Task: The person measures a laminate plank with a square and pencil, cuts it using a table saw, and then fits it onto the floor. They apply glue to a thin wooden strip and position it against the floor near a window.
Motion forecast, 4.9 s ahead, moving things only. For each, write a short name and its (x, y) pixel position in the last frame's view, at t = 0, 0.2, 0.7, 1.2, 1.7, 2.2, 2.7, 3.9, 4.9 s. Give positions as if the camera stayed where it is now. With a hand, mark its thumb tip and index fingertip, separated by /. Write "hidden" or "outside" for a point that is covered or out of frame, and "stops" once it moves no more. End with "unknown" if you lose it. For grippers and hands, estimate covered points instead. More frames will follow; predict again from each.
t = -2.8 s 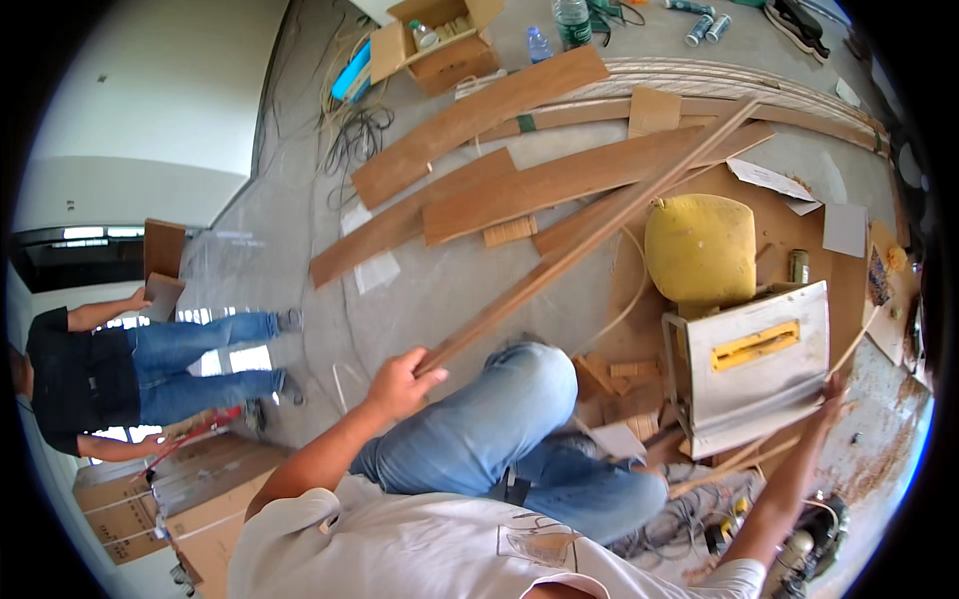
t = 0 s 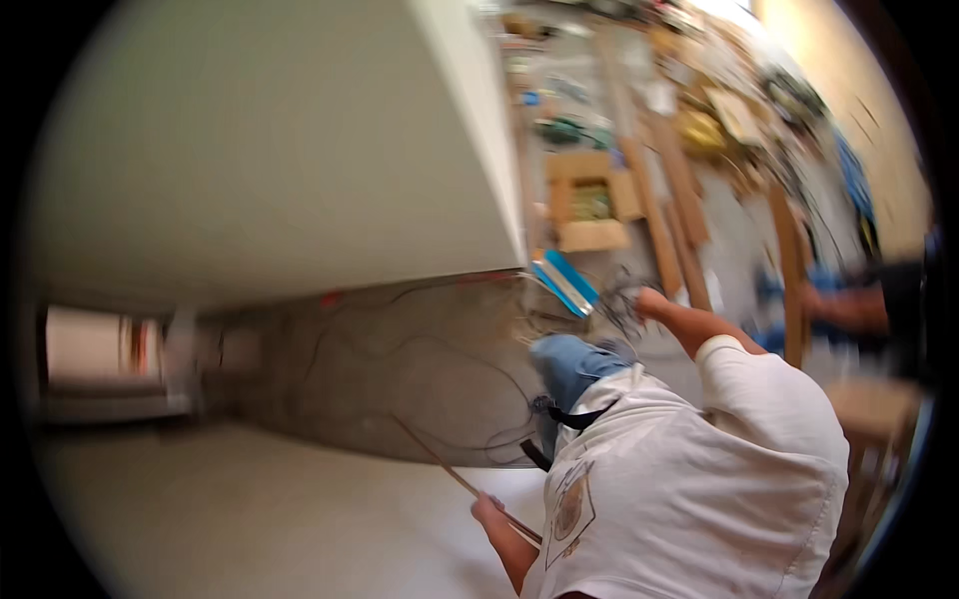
long brown wooden trim strip: (462, 481) (436, 462) (405, 412) (370, 384) (303, 403) (270, 402) (243, 389) (187, 347) (145, 297)
left hand: (479, 480)/(486, 488) (442, 485)/(443, 495) (375, 427)/(373, 435) (347, 407)/(346, 415) (310, 396)/(311, 402) (274, 419)/(277, 423) (247, 398)/(251, 402) (187, 355)/(189, 358) (143, 307)/(144, 309)
right hand: (638, 317)/(641, 320) (645, 336)/(644, 340) (605, 281)/(603, 287) (471, 347)/(472, 346) (426, 383)/(429, 382) (310, 281)/(311, 278) (250, 287)/(251, 287) (189, 273)/(191, 271) (160, 270)/(162, 272)

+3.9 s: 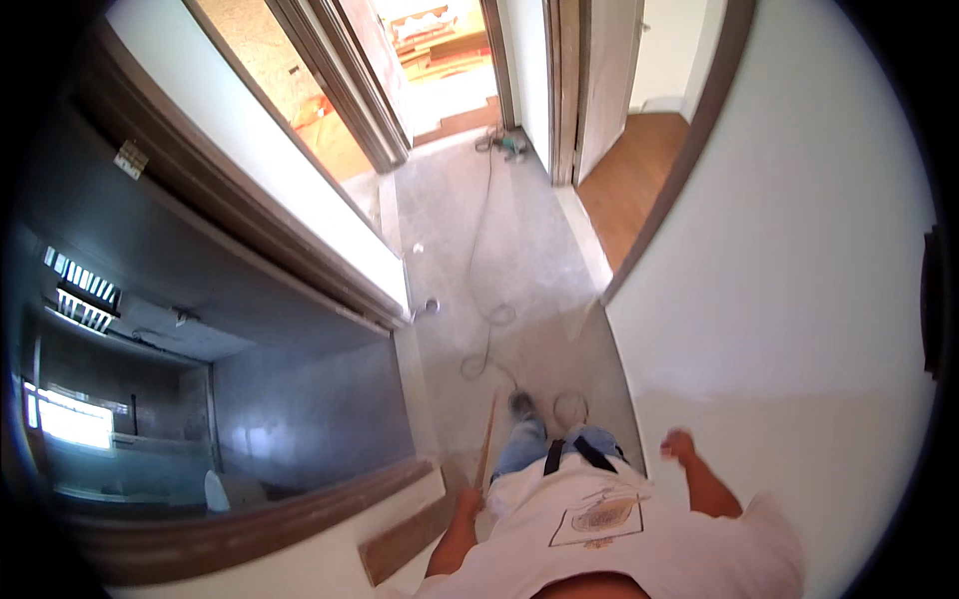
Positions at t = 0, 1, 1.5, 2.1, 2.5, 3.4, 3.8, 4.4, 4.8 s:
long brown wooden trim strip: (484, 457) (523, 214) (567, 157) (653, 162) (721, 184) (824, 278) (854, 325) (876, 343) (884, 359)
left hand: (476, 489)/(475, 498) (501, 233)/(494, 234) (524, 157)/(523, 154) (603, 133)/(601, 132) (683, 138)/(685, 139) (807, 230)/(808, 235) (838, 275)/(835, 276) (872, 322)/(869, 320) (883, 348)/(881, 345)
right hand: (654, 442)/(655, 436) (587, 218)/(581, 218) (630, 253)/(628, 255) (646, 234)/(642, 234) (736, 234)/(726, 231) (840, 316)/(832, 315) (868, 355)/(859, 354) (833, 419)/(833, 416) (838, 425)/(837, 423)

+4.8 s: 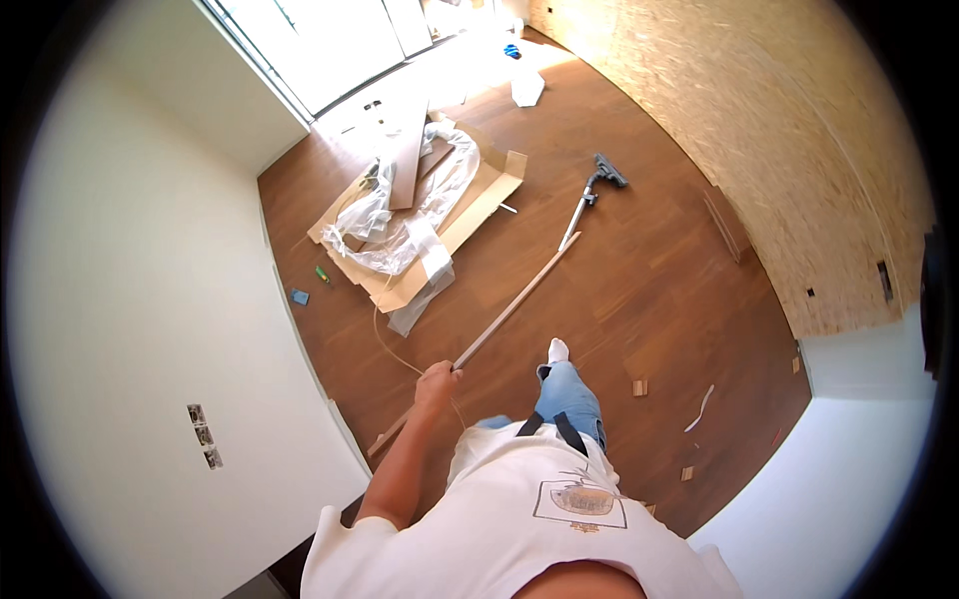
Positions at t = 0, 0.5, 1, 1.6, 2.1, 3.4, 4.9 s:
long brown wooden trim strip: (482, 337) (514, 244) (486, 146) (485, 81) (456, 49) (416, 57) (430, 83)
left hand: (460, 372)/(452, 375) (492, 251)/(486, 258) (466, 135)/(460, 143) (475, 67)/(470, 72) (441, 34)/(437, 37) (389, 57)/(388, 57) (393, 86)/(393, 84)
right hand: (605, 481)/(602, 484) (670, 196)/(668, 200) (626, 209)/(627, 215) (585, 36)/(584, 40) (549, 60)/(550, 62) (463, 48)/(465, 50) (532, 35)/(541, 39)

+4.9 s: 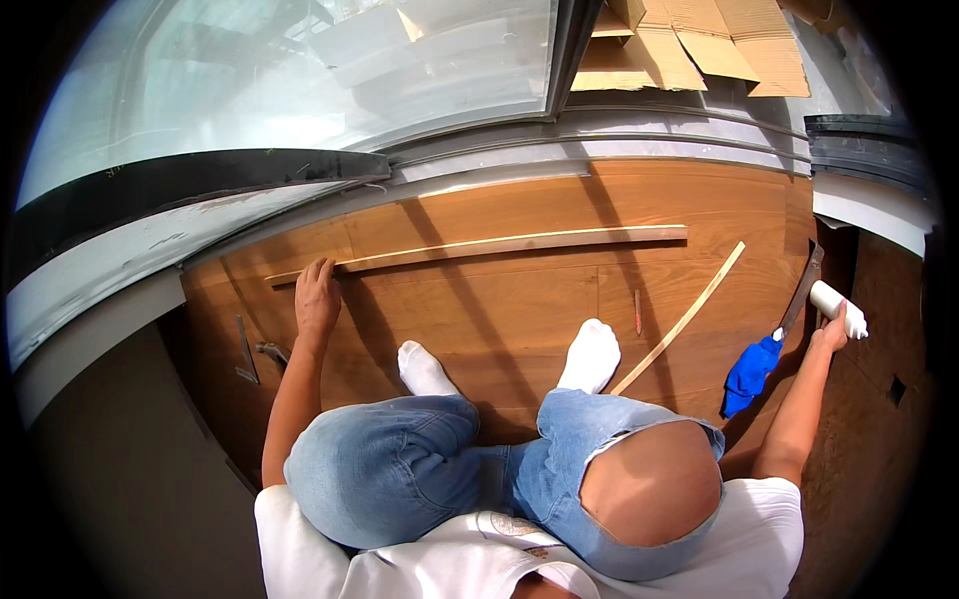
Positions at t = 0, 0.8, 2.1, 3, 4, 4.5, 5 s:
long brown wooden trim strip: (477, 247) (461, 242) (461, 242) (426, 241) (461, 254) (489, 251) (445, 255)
white glue bottle: (838, 308) (691, 302) (616, 172) (429, 297) (226, 305) (239, 321) (283, 296)
dark-framed sliding glass door: (150, 247) (152, 231) (148, 241) (203, 269) stops
left hand: (331, 277)/(331, 259) (339, 165)/(333, 175) (313, 178)/(310, 187) (291, 281)/(281, 270) (314, 307)/(311, 295) (312, 310)/(308, 298) (301, 305)/(300, 295)
right hand: (844, 300)/(841, 312) (715, 293)/(725, 261) (650, 139)/(646, 117) (541, 342)/(555, 245) (264, 299)/(248, 243) (284, 311)/(280, 256) (355, 285)/(351, 236)

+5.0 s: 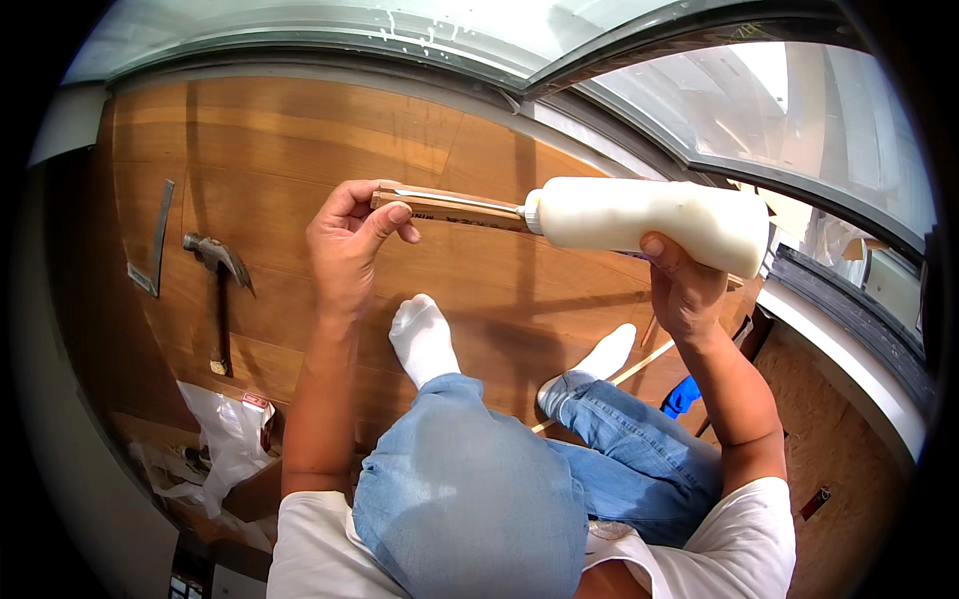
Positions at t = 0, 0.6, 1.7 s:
long brown wooden trim strip: (517, 216) (601, 231) (557, 232)
white glue bottle: (652, 222) (745, 263) (751, 309)
left hand: (400, 203)/(394, 186) (349, 182)/(351, 171) (255, 175)/(266, 151)
right hand: (645, 243)/(661, 192) (746, 269)/(754, 248) (753, 310)/(755, 305)

